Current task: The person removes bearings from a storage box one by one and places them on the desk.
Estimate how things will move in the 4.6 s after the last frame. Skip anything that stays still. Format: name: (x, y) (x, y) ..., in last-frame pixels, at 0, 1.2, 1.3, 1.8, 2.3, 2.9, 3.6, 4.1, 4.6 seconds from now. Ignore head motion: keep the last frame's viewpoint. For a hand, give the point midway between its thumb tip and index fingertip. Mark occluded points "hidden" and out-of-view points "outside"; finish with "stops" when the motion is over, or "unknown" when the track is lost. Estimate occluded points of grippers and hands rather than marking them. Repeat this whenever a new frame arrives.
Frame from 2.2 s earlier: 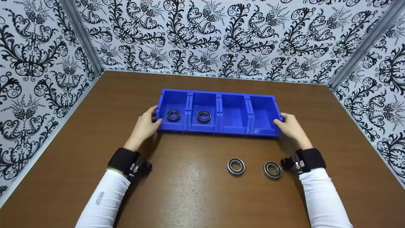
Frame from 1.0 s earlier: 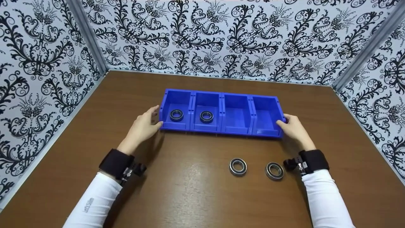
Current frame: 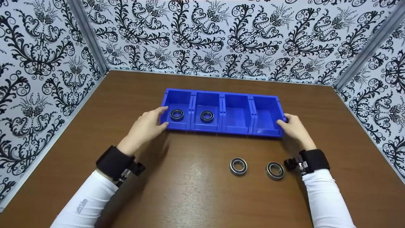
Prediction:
left hand: (169, 116) (188, 115) (190, 115) (199, 115) (207, 114) (212, 113) (212, 114) (212, 115) (211, 117)

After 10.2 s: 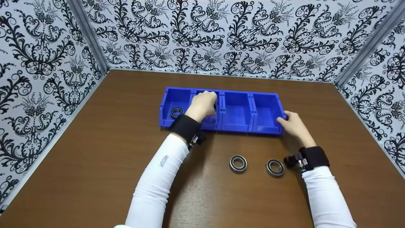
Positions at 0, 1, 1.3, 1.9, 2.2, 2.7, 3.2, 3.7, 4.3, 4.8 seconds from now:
black and silver ball bearing: (215, 108) (214, 106) (214, 106) (213, 109) (213, 112) (210, 117) (209, 123) (209, 127) (208, 133) (208, 137)
left hand: (213, 111) (213, 110) (214, 111) (211, 116) (212, 119) (210, 123) (209, 127) (209, 132) (209, 138) (209, 146)

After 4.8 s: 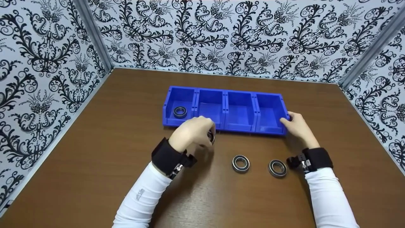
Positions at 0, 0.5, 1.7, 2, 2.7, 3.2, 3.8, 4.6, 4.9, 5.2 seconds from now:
black and silver ball bearing: (211, 137) (210, 142) (210, 151) (210, 154) (211, 156) stops
left hand: (212, 145) (212, 150) (212, 158) (211, 160) stops

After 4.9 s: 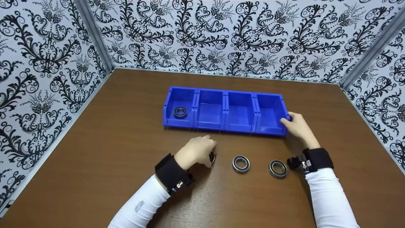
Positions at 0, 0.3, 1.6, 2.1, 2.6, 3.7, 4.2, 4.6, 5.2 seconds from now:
left hand: (211, 162) (211, 162) (209, 157) (207, 151) (203, 144) (198, 120) (194, 114) (190, 112) (186, 111)

